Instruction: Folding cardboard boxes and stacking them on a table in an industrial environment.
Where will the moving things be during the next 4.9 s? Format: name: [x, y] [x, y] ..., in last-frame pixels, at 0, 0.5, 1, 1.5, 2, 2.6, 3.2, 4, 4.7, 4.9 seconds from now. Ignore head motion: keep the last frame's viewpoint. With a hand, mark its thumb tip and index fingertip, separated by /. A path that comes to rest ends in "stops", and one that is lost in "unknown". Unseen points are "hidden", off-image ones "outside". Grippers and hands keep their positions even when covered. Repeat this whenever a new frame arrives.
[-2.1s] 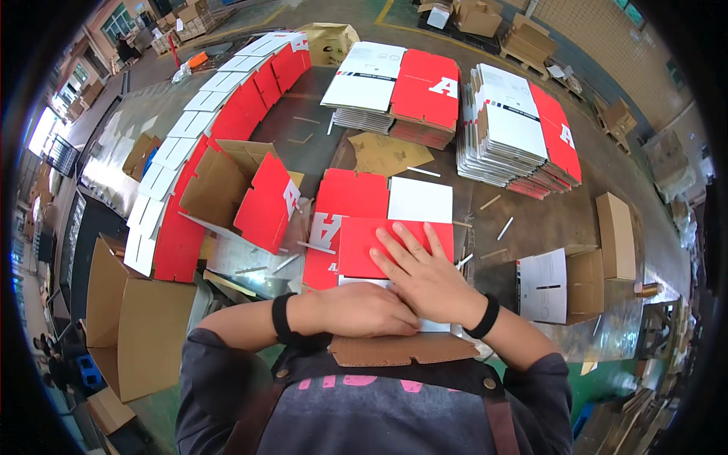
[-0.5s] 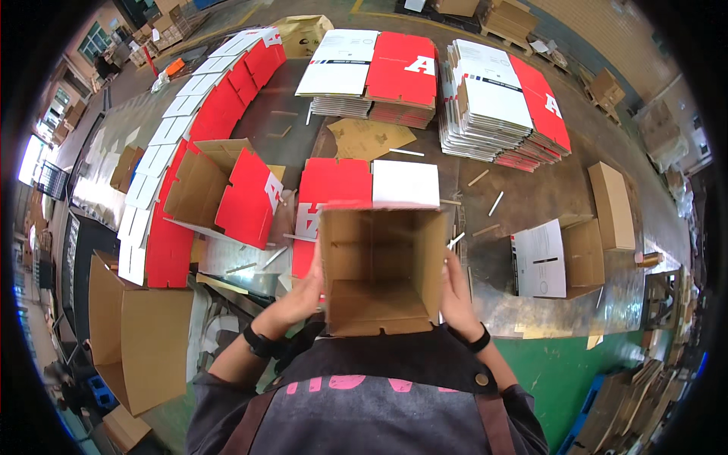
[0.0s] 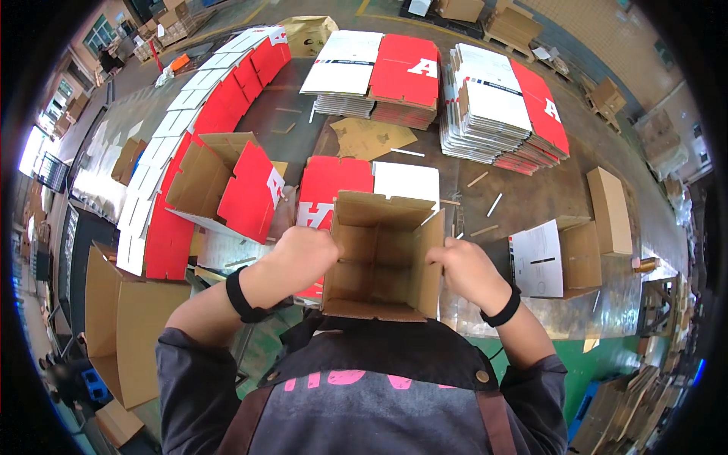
red and white cardboard box: [382, 256] [384, 258] [385, 260] [388, 257] [379, 252] [194, 138] [181, 168] [191, 157] stops
red and white cardboard box: [358, 182] [358, 182] [358, 182] [358, 182] [358, 182] [358, 182] [358, 182] [358, 182] [358, 182] [365, 229]
left hand: [314, 255]/[321, 249] [317, 254]/[322, 252] [321, 260]/[328, 252] [323, 257]/[330, 253] [297, 270]/[298, 257] [187, 202]/[191, 210] [177, 205]/[180, 200] [189, 197]/[155, 188] [202, 184]/[192, 180] [317, 225]/[304, 210]
right hand: [449, 265]/[433, 261] [452, 271]/[437, 267] [451, 271]/[438, 270] [441, 260]/[445, 239] [417, 315]/[403, 288] [282, 134]/[280, 121] [255, 150]/[250, 149] [450, 250]/[458, 240] [443, 253]/[450, 244] [437, 241]/[445, 235]

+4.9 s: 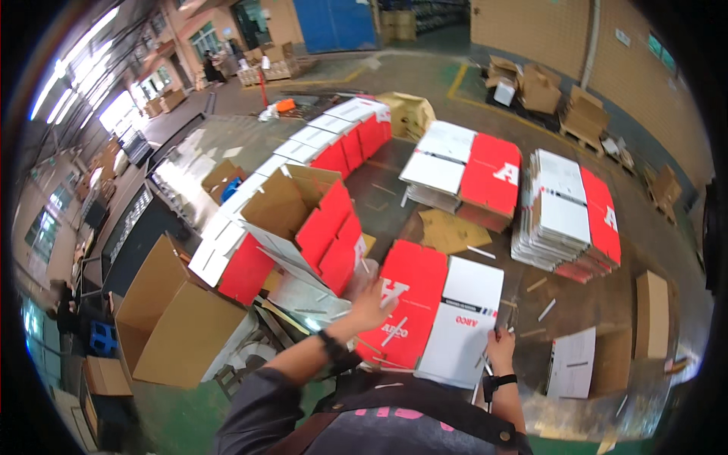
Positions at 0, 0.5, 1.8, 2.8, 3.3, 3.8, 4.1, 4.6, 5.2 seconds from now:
red and white cardboard box: [435, 313] [438, 293] [453, 331] [443, 332] [444, 332] [439, 339] [442, 339] [446, 331] [439, 336]
left hand: [391, 298]/[381, 282] [364, 269]/[365, 261] [394, 300]/[393, 289] [420, 372]/[431, 351] [424, 386]/[447, 372] [426, 385]/[441, 381] [420, 390]/[434, 385] [413, 359]/[418, 339] [412, 329]/[410, 301]
right hand: [489, 334]/[497, 330] [501, 313]/[505, 310] [507, 338]/[522, 328] [459, 372]/[469, 353] [471, 353]/[465, 321] [448, 331]/[443, 291] [440, 358]/[435, 316] [476, 361]/[476, 350] [483, 344]/[485, 345]

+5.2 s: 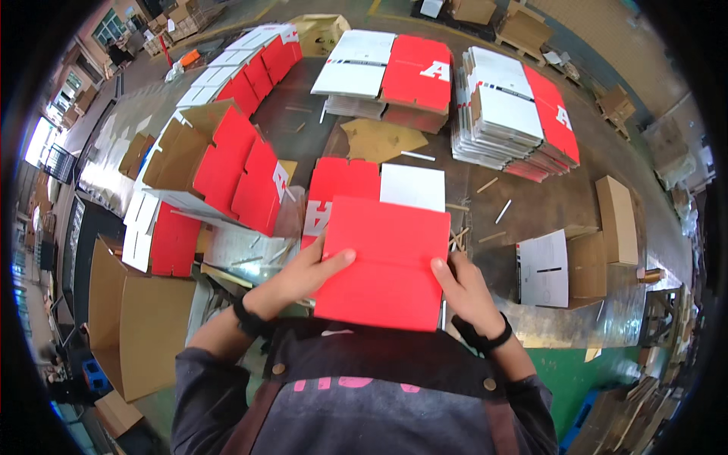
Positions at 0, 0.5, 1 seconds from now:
red and white cardboard box: [383, 264] [388, 236] [384, 234]
left hand: [352, 259]/[346, 226] [313, 276]/[326, 249] [310, 247]/[324, 237]
right hand: [440, 264]/[443, 262] [437, 284]/[445, 256] [453, 247]/[442, 242]

